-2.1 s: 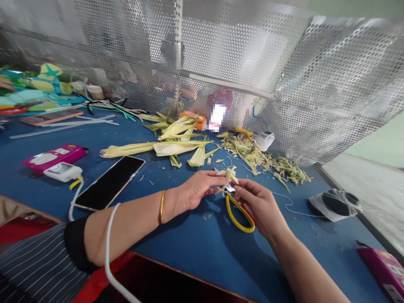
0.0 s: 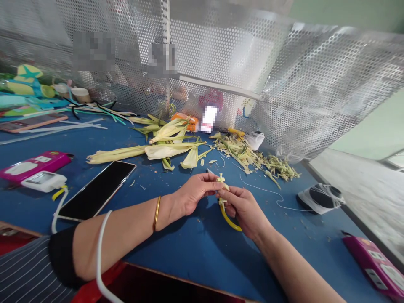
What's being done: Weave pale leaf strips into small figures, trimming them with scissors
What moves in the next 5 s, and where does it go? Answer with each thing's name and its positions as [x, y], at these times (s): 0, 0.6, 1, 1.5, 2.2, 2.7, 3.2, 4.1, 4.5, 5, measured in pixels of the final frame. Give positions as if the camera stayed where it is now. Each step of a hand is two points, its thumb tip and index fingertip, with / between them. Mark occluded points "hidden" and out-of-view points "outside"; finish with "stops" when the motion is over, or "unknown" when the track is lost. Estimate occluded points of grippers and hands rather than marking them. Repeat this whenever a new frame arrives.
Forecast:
small woven leaf figure: [222, 183] [222, 183] [221, 183] [222, 181] [222, 182] [221, 182] [224, 186] [231, 179] [236, 179] [247, 174]
left hand: [229, 186]/[222, 184] [227, 183]/[223, 182] [228, 182]/[222, 182] [227, 187]/[223, 182] [224, 175]/[222, 180] [225, 180]/[221, 183] [226, 176]/[223, 182] [230, 190]/[230, 194] [231, 191]/[224, 194] [218, 177]/[213, 182]
right hand: [218, 189]/[219, 197] [218, 188]/[221, 197] [217, 189]/[223, 198] [215, 191]/[221, 199] [220, 187]/[220, 194] [219, 189]/[221, 197] [220, 188]/[223, 195] [229, 182]/[231, 189] [231, 181]/[234, 187] [249, 175]/[248, 178]

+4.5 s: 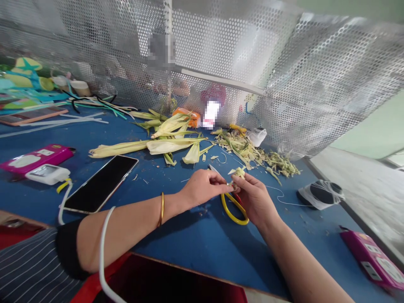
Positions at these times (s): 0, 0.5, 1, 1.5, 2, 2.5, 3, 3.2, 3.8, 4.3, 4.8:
small woven leaf figure: [238, 174] [249, 169] hidden hidden hidden hidden hidden hidden hidden hidden hidden
long pale leaf piece: [193, 153] [193, 153] [193, 153] [193, 153] [194, 150] [197, 154] [193, 155] [207, 146] [234, 183] [231, 182] [221, 178]
left hand: [233, 185]/[226, 189] [220, 172]/[215, 177] [220, 179]/[219, 182] [211, 173]/[212, 176] [192, 160]/[191, 159] [191, 159]/[194, 161] [187, 156]/[189, 161] [203, 154]/[204, 156] [229, 190]/[227, 193] [227, 188]/[225, 190] [225, 184]/[219, 185]
right hand: [233, 176]/[236, 182] [251, 170]/[249, 173] [222, 190]/[217, 183] [230, 196]/[219, 185] [237, 190]/[230, 180] [236, 189]/[229, 180] [236, 189]/[229, 179] [235, 181]/[231, 177] [230, 180]/[232, 182] [236, 174]/[236, 181] [227, 180]/[230, 185]

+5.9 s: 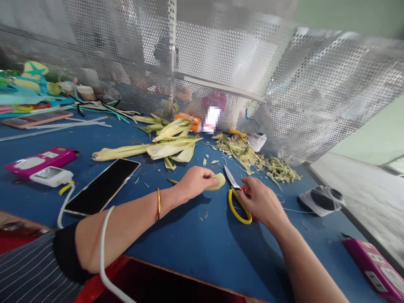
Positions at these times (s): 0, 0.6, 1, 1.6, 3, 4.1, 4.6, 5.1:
scissors with yellow and red handles: [237, 195] [236, 192] [244, 185] [239, 192] [232, 191] [230, 204] stops
long pale leaf piece: [215, 181] [211, 168] [207, 159] [207, 160] [211, 168] [193, 144] [201, 161] [220, 174]
left hand: [223, 183]/[217, 188] [218, 167]/[215, 171] [213, 158]/[212, 162] [213, 157]/[212, 164] [213, 169]/[214, 172] [193, 144]/[195, 151] [222, 184]/[229, 191] [214, 180]/[227, 193]
right hand: [238, 191]/[238, 184] [240, 196]/[237, 180] [239, 199]/[232, 177] [226, 199]/[227, 182] [234, 193]/[236, 184] [203, 158]/[206, 164] [224, 168]/[217, 180] [226, 175]/[219, 176]

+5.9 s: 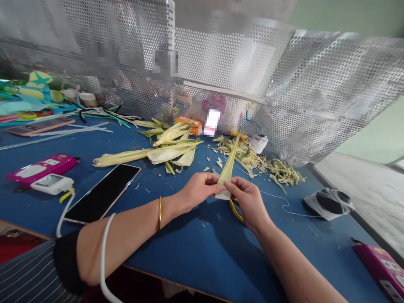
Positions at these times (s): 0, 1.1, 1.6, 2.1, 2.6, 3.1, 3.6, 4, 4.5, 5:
left hand: [230, 188]/[221, 190] [232, 182]/[227, 188] [233, 183]/[226, 188] [229, 180]/[224, 186] [227, 177]/[217, 183] [230, 182]/[221, 187] [228, 177]/[219, 186] [227, 186]/[219, 192] [221, 180]/[214, 187] [224, 180]/[224, 180]
right hand: [223, 181]/[225, 189] [223, 184]/[223, 189] [223, 184]/[218, 183] [224, 182]/[219, 183] [226, 183]/[224, 188] [219, 185]/[221, 191] [226, 184]/[227, 192] [224, 180]/[230, 191] [233, 180]/[237, 193] [234, 180]/[237, 193]

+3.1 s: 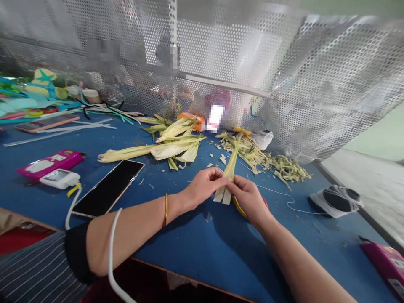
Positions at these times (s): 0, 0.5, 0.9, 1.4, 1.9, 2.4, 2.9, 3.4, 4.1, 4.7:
long pale leaf piece: [229, 171] [227, 170] [234, 174] [232, 170] [240, 165] [220, 195] [223, 200] [245, 199] [224, 199] [235, 183]
left hand: [234, 178]/[225, 183] [232, 173]/[222, 182] [231, 181]/[223, 188] [224, 176]/[217, 182] [228, 176]/[228, 176] [228, 178]/[225, 183] [230, 177]/[225, 185] [226, 173]/[221, 182] [223, 175]/[221, 181] [241, 193]/[230, 203]
right hand: [223, 180]/[225, 187] [230, 180]/[231, 188] [228, 176]/[234, 187] [237, 175]/[241, 188] [238, 175]/[241, 189] [227, 178]/[230, 194] [226, 180]/[227, 189] [240, 179]/[243, 191] [230, 177]/[236, 188] [238, 171]/[239, 178]

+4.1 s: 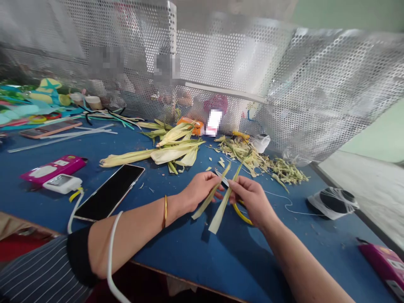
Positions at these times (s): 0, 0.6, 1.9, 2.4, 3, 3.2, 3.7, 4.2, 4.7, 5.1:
long pale leaf piece: [223, 202] [233, 186] [210, 223] stops
broad triangular pale leaf piece: [189, 157] [189, 157] [189, 155] [223, 167] [232, 178] [231, 177] [202, 166] [199, 148] stops
narrow pale leaf piece: hidden hidden hidden [186, 159] [189, 157] [192, 146] [205, 144] [223, 162] [221, 164] [223, 168]
left hand: [222, 178]/[220, 184] [239, 195]/[229, 206] [186, 161]/[186, 165] [219, 169]/[219, 173] [179, 163]/[183, 166] [190, 149]/[191, 152] [204, 147]/[205, 145] [222, 168]/[220, 170] [220, 168]/[215, 175] [221, 175]/[215, 181]
right hand: [228, 180]/[234, 191] [236, 174]/[237, 182] [225, 186]/[227, 179] [235, 174]/[227, 179] [232, 178]/[232, 184] [233, 176]/[233, 184] [207, 155]/[207, 155] [224, 151]/[224, 153] [231, 150]/[235, 158] [236, 151]/[240, 152]

